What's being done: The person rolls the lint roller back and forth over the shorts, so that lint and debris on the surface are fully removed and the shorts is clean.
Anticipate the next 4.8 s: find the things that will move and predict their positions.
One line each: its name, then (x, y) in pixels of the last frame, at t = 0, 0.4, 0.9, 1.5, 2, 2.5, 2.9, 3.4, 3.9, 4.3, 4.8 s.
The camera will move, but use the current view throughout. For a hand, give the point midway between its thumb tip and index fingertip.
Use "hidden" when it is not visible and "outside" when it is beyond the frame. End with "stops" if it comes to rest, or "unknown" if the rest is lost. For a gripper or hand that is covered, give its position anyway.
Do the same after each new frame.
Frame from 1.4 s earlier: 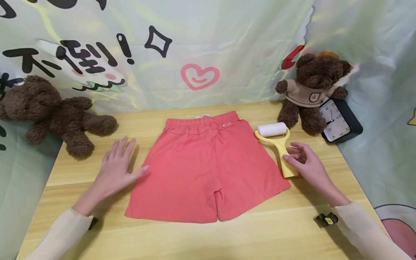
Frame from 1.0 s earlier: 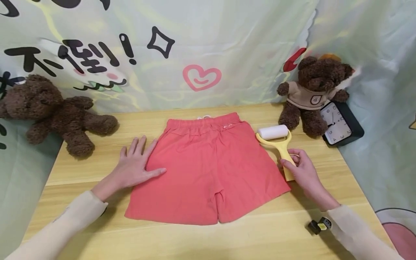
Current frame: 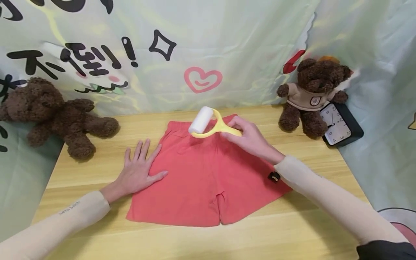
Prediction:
yellow lint roller with white roll: (219, 126) (193, 128) (179, 130) (191, 130) (208, 128) (225, 126) (244, 126) (265, 124) (282, 126) (291, 128) (267, 134)
right hand: (228, 133) (203, 134) (189, 135) (201, 136) (217, 130) (235, 130) (256, 130) (276, 129) (293, 130) (302, 133) (278, 140)

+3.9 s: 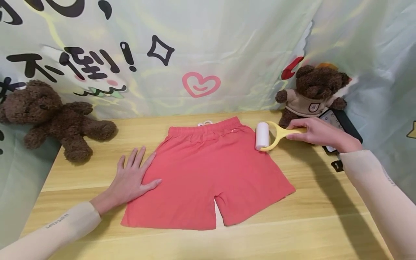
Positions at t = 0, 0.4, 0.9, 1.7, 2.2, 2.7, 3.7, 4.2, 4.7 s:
yellow lint roller with white roll: (280, 132) (289, 134) (264, 140) (203, 154) (171, 163) (165, 167) (179, 167) (189, 166) (204, 165)
left hand: (160, 167) (160, 167) (154, 182) (147, 194) (144, 199) stops
right hand: (291, 136) (300, 140) (276, 146) (214, 162) (181, 169) (177, 174) (191, 174) (200, 172) (216, 169)

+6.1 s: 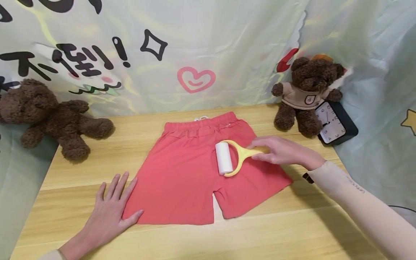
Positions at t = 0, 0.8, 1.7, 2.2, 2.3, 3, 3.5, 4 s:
yellow lint roller with white roll: (242, 153) (272, 151) (300, 148) (291, 142) (283, 140) (219, 167) (172, 192) (150, 195)
left hand: (142, 196) (142, 196) (142, 196) (138, 197) (137, 197) (134, 196) stops
right hand: (254, 156) (283, 155) (315, 151) (304, 149) (296, 148) (230, 176) (182, 198) (161, 201)

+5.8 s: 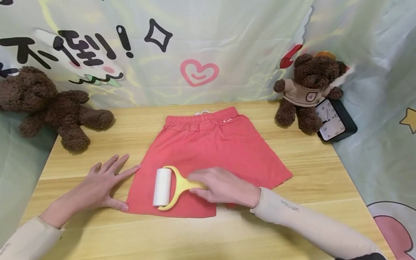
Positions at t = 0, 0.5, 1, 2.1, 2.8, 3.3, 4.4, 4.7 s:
yellow lint roller with white roll: (181, 184) (203, 181) (225, 179) (251, 177) (276, 175) (291, 176) (333, 182) (339, 172)
right hand: (196, 193) (216, 190) (236, 186) (262, 181) (287, 181) (303, 181) (349, 189) (354, 179)

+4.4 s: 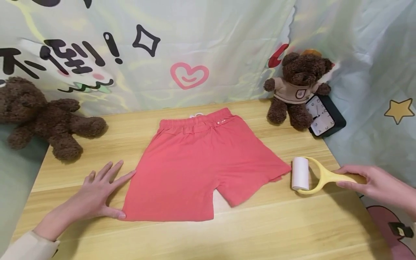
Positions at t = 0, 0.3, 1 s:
yellow lint roller with white roll: (326, 176) (331, 165) (300, 146)
right hand: (341, 182) (345, 172) (307, 156)

